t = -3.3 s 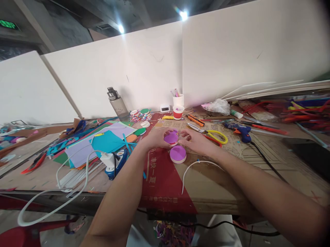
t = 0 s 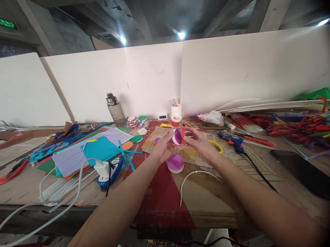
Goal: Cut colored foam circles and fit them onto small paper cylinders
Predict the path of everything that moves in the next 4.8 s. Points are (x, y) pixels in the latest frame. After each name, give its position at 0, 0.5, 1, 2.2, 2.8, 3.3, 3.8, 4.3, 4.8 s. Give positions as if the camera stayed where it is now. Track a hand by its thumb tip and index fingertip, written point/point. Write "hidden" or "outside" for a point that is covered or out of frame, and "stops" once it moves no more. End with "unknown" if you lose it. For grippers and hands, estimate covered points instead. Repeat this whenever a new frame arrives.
left hand: (174, 129)/(177, 130) (179, 134)/(181, 129) (180, 136)/(182, 129) (182, 136)/(180, 133) (174, 127)/(179, 132) (175, 129)/(183, 134) (182, 136)/(181, 135) (183, 136)/(182, 137) (174, 129)/(183, 134)
right hand: (184, 136)/(182, 129) (180, 143)/(180, 130) (178, 144)/(180, 132) (184, 137)/(186, 139) (183, 137)/(184, 140) (184, 137)/(183, 135) (182, 137)/(186, 134) (179, 146)/(180, 128) (178, 144)/(182, 131)

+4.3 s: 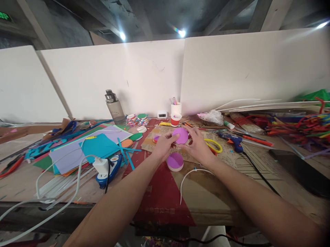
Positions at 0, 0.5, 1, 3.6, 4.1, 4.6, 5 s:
white paper cylinder with purple foam: (179, 137) (178, 136) (168, 134) (147, 123) (146, 122) (162, 129) (168, 133)
purple foam disc with red edge: (180, 135) (181, 134) (184, 133) hidden (182, 147) stops
lavender foam circle: hidden hidden hidden hidden (171, 135) (191, 146) (195, 150)
orange foam circle: (127, 143) (127, 143) (127, 143) hidden hidden (191, 153) (194, 157)
left hand: (183, 135)/(181, 136) (174, 127)/(183, 132) (167, 128)/(169, 130) (138, 115)/(157, 111) (138, 115)/(154, 113) (157, 121)/(165, 125) (164, 124)/(173, 128)

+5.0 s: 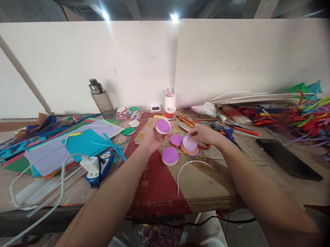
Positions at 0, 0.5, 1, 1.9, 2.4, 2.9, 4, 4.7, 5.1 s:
white paper cylinder with purple foam: (163, 126) (163, 128) (163, 132) (166, 144) stops
green foam circle: hidden hidden hidden hidden hidden (176, 128) (167, 130) stops
lavender foam circle: (190, 143) (193, 138) (190, 128) (178, 127) (175, 127) hidden hidden hidden hidden
lavender foam circle: hidden (191, 148) (191, 148) (191, 148) (191, 148) (191, 148) (191, 148) (192, 143) (192, 133)
left hand: (158, 117)/(168, 122) (159, 121)/(168, 123) (163, 122)/(164, 129) (173, 123)/(174, 128) (178, 131)/(177, 129) (177, 127)/(176, 122) (166, 126)/(166, 127) stops
right hand: (191, 140)/(188, 140) (194, 138)/(190, 134) (190, 128)/(190, 126) (179, 126)/(182, 127) (177, 129)/(181, 131) (184, 131)/(181, 133) (187, 128)/(186, 125) (192, 148)/(188, 140) (190, 132)/(193, 130)

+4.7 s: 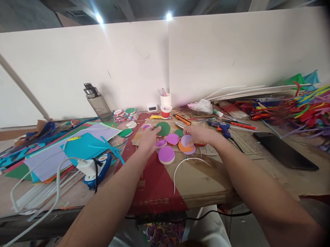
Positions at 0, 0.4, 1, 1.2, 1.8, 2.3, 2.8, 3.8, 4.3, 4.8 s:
lavender foam circle: (187, 141) (186, 131) (180, 126) hidden hidden hidden hidden hidden hidden hidden
orange foam circle: (186, 148) (186, 148) (186, 148) (186, 148) (184, 144) (187, 132) (182, 130) stops
lavender and orange foam circle: hidden hidden hidden hidden hidden (185, 146) (185, 146) (182, 127) (169, 127) (166, 126)
lavender foam circle: hidden hidden hidden hidden hidden (189, 150) (189, 150) (189, 150) (188, 147) (191, 139)
left hand: (161, 127)/(162, 126) (162, 127)/(162, 126) (163, 127)/(163, 126) (163, 127)/(163, 126) (163, 127)/(162, 127) (164, 128)/(164, 127) (164, 127)/(164, 127) (164, 128)/(166, 127) (169, 128)/(169, 126) (167, 126)/(165, 124)
right hand: (189, 146)/(185, 138) (186, 130)/(189, 128) (186, 130)/(183, 130) (185, 135)/(184, 133) (189, 154)/(184, 145) (185, 130)/(189, 135) (185, 128)/(183, 125) (183, 129)/(182, 130) (183, 145)/(182, 139) (191, 143)/(190, 144)

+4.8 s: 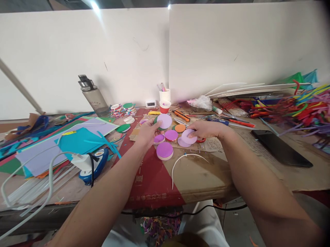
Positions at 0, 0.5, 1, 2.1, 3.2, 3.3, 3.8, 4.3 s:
green foam circle: (157, 122) (157, 123) (158, 123) (150, 119) hidden hidden hidden hidden
lavender and orange foam circle: (164, 121) (164, 122) (167, 123) (179, 121) (171, 123) (170, 122) (168, 123) (170, 121)
lavender foam circle: (189, 136) (186, 140) (186, 139) (185, 143) stops
left hand: (165, 122)/(163, 120) (165, 122)/(163, 120) (167, 123)/(163, 122) (154, 116)/(149, 117) (169, 125)/(171, 122) (168, 124)/(170, 122) (169, 124)/(167, 125) (164, 117)/(168, 121)
right hand: (189, 139)/(188, 140) (189, 146)/(185, 139) (186, 140)/(190, 139) (180, 117)/(182, 121) (173, 123)/(175, 123) stops

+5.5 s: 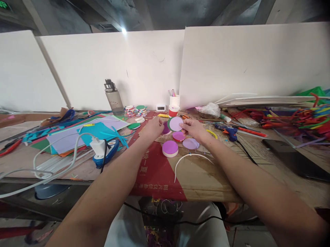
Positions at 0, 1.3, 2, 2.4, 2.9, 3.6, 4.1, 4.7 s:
white paper cylinder with purple foam: hidden (171, 127) (170, 122) (174, 121) (176, 122) (176, 121) stops
green foam circle: (170, 124) (172, 125) (172, 122) (176, 122) (177, 123) hidden hidden hidden
lavender and orange foam circle: (176, 123) (183, 120) (184, 120) hidden hidden hidden hidden hidden
right hand: (176, 125)/(183, 128) (185, 119)/(186, 116) (187, 122)/(181, 121) (183, 123)/(181, 125) (184, 123)/(183, 126) (177, 120)/(177, 122) (178, 122)/(176, 123) (177, 123)/(176, 122)

